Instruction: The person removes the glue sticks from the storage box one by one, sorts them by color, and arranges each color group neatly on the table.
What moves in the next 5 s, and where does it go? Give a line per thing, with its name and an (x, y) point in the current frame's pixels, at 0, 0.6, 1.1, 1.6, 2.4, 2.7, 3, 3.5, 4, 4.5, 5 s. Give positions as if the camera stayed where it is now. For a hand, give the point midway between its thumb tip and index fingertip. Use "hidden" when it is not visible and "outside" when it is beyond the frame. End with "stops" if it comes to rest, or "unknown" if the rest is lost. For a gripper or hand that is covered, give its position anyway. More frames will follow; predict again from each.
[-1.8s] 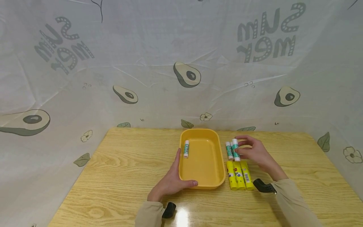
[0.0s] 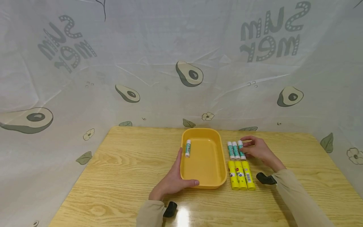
right hand: (243, 145) (243, 146) (243, 147) (242, 146) (245, 143) (245, 139) (242, 136) (232, 132) (220, 131) (208, 133) (198, 137)

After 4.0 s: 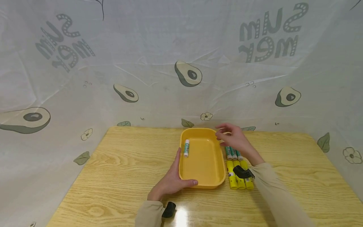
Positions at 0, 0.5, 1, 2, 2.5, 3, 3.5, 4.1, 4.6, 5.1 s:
white and green glue stick: (187, 148) (187, 148) (187, 148) (186, 148) (186, 149) (189, 150) (192, 151) (194, 148) (198, 145) (204, 142)
right hand: (219, 131) (206, 133) (197, 137) (190, 145) (190, 147) (191, 147) (192, 149) (195, 145) (199, 141) (205, 138)

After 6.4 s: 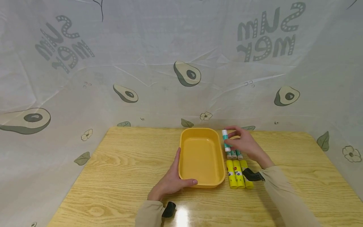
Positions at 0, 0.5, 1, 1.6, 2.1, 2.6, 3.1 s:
white and green glue stick: (226, 141) (235, 142) (242, 145) (245, 149) stops
right hand: (228, 135) (237, 137) (244, 140) (247, 144) (247, 145) stops

